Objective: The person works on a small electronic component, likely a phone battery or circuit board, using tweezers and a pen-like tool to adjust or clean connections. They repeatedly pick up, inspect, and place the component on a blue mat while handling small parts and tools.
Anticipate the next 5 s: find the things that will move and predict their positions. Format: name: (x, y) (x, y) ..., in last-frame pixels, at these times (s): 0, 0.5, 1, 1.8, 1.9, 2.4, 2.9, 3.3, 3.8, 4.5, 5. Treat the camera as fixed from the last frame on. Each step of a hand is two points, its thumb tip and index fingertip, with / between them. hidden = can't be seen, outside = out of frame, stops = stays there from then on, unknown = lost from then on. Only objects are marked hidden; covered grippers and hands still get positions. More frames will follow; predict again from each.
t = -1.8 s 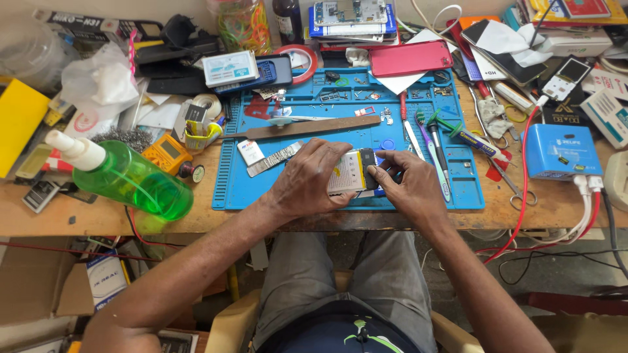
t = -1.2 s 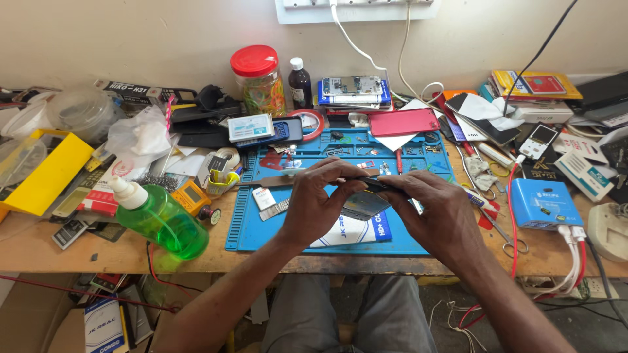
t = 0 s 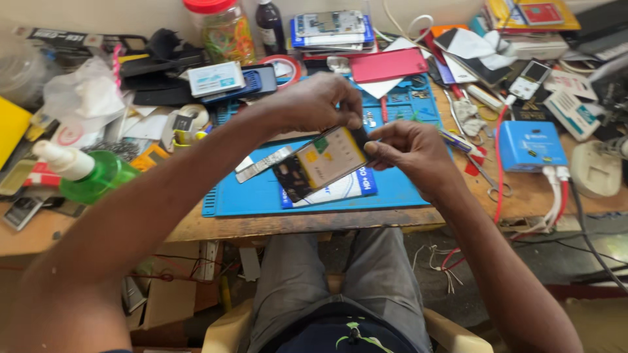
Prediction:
opened smartphone with exposed battery: (320, 163) (315, 179) stops
black and silver precision screwdriver: (419, 148) (419, 148) (417, 141) (381, 111) (380, 111) (396, 119) (386, 123) (375, 117) stops
left hand: (358, 125)/(361, 117) (354, 161)/(352, 151) (341, 189)/(345, 161) (334, 190)/(351, 162) (334, 190)/(351, 162) (335, 189)/(350, 167) (327, 204)/(356, 172) (324, 200)/(355, 173) stops
right hand: (373, 145)/(370, 139) (430, 157)/(432, 150) (418, 148)/(420, 132) (378, 107)/(382, 106) (376, 108)/(381, 106) (400, 109)/(411, 97) (385, 113)/(411, 95) (372, 107)/(397, 88) (375, 108)/(399, 90) (377, 108)/(401, 90) (370, 114)/(393, 94)

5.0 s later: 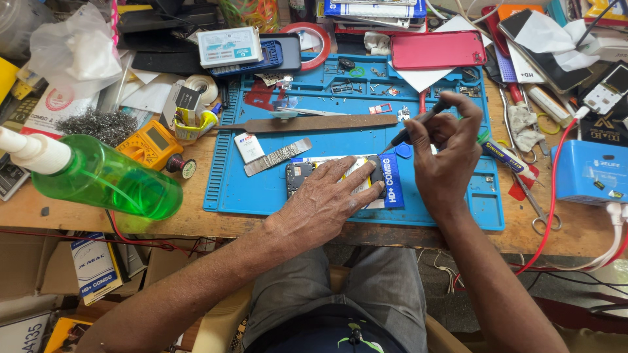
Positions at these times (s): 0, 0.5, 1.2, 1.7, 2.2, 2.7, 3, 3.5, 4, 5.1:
black and silver precision screwdriver: (414, 127) (392, 133) (393, 129) (389, 134) (399, 129) (393, 136) (407, 114) (396, 112) (390, 112) (425, 206)
left hand: (342, 209)/(380, 185) (341, 208)/(380, 181) (342, 209)/(380, 184) (342, 207)/(380, 184) (342, 208)/(380, 185) (342, 209)/(380, 187) (343, 214)/(381, 186) (344, 210)/(379, 185) (347, 212)/(374, 185) (356, 209)/(379, 198)
right hand: (409, 119)/(443, 99) (379, 134)/(393, 93) (381, 141)/(389, 97) (377, 149)/(376, 106) (387, 142)/(403, 93) (380, 148)/(393, 107) (393, 118)/(421, 77) (381, 118)/(407, 77) (380, 113)/(406, 73) (410, 208)/(452, 191)

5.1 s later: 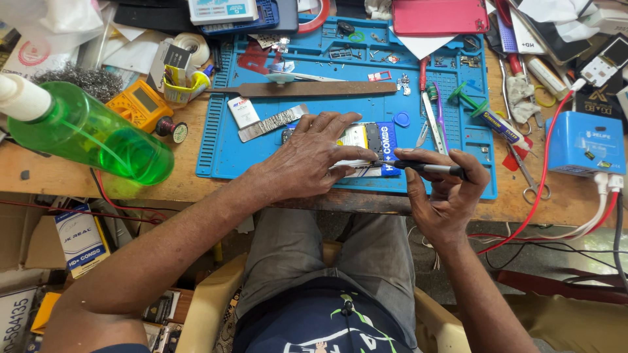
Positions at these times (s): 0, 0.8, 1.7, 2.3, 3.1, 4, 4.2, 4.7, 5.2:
black and silver precision screwdriver: (424, 168) (421, 171) (421, 172) (388, 151) (399, 149) (394, 140) (393, 140) (382, 150) (387, 141)
left hand: (354, 175)/(377, 163) (352, 175)/(376, 162) (351, 176)/(375, 163) (351, 176)/(375, 161) (349, 172)/(379, 156) (323, 157)/(345, 133) (287, 178)/(289, 143) (353, 177)/(374, 139) (351, 173)/(371, 145)
right hand: (408, 172)/(453, 150) (406, 176)/(446, 158) (406, 178)/(444, 160) (386, 163)/(390, 121) (383, 148)/(405, 111) (384, 154)/(391, 112) (384, 150)/(394, 105) (374, 167)/(370, 125) (377, 156)/(380, 115)

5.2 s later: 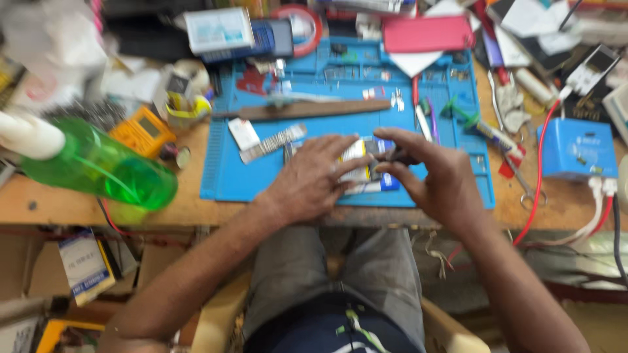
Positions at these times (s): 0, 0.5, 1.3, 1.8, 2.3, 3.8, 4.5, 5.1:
black and silver precision screwdriver: (388, 157) (441, 105) (431, 69) (395, 70) (444, 91) (416, 148) (402, 131) (406, 136)
long rusty flat metal file: (311, 109) (311, 109) (306, 93) (294, 91) stops
small round teal spool: (280, 102) (280, 102) (265, 86) (264, 72) (267, 80) stops
slim silver tweezers: (309, 98) (309, 98) (323, 98) stops
left hand: (353, 188)/(371, 161) (355, 186)/(373, 161) (312, 94)/(317, 87) (303, 89)/(318, 68) (349, 157)/(363, 138) (362, 191)/(373, 160) stops
right hand: (378, 172)/(379, 133) (423, 111)/(467, 67) (413, 70)/(459, 33) (383, 76)/(402, 43) (434, 97)/(476, 66) (405, 153)/(426, 121) (385, 143)/(399, 98) (387, 141)/(403, 99)

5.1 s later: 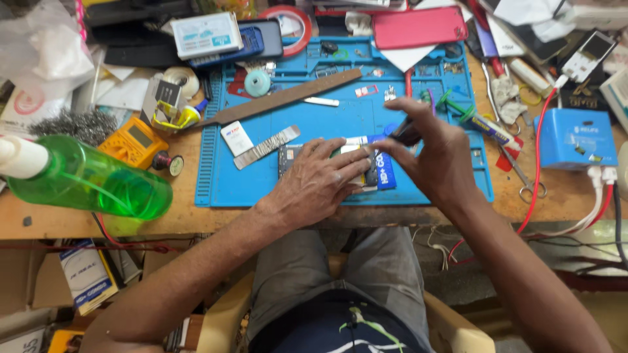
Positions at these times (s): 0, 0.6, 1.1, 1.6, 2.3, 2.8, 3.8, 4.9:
black and silver precision screwdriver: (400, 134) (404, 131) (422, 102) (378, 83) (437, 159) stops
left hand: (357, 189)/(370, 162) (357, 187)/(366, 163) (361, 190)/(370, 163) (342, 172)/(341, 150) (359, 197)/(366, 166) (357, 197)/(365, 166) (358, 198)/(370, 162) (364, 198)/(370, 162)
right hand: (382, 140)/(395, 97) (386, 143)/(403, 104) (402, 109)/(430, 64) (369, 85)/(390, 46) (425, 162)/(466, 134) (420, 163)/(457, 132) (424, 164)/(461, 132) (425, 163)/(463, 137)

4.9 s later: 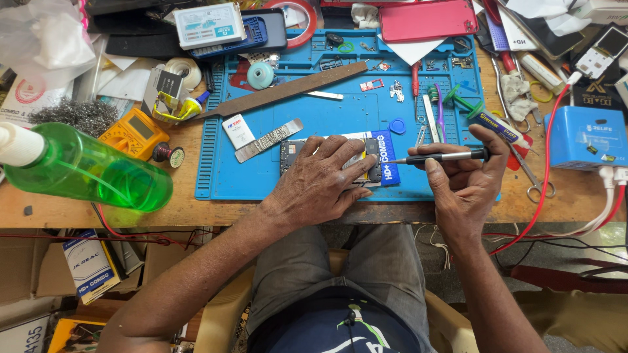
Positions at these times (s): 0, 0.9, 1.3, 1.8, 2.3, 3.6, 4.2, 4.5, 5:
black and silver precision screwdriver: (442, 158) (404, 147) hidden hidden hidden (427, 98) (407, 95) (437, 134) (422, 153)
left hand: (366, 195)/(373, 158) (355, 189)/(366, 162) (354, 188)/(365, 164) (349, 185)/(360, 164) (351, 188)/(363, 166) (350, 178)/(355, 151) (326, 162)/(326, 139) (350, 177)/(348, 156) (359, 189)/(352, 159)
right hand: (429, 160)/(471, 133) (388, 160)/(402, 112) (370, 144)/(383, 105) (366, 149)/(377, 109) (365, 161)/(351, 110) (412, 101)/(447, 53) (394, 98)/(423, 53) (420, 139)/(466, 102) (405, 160)/(441, 127)

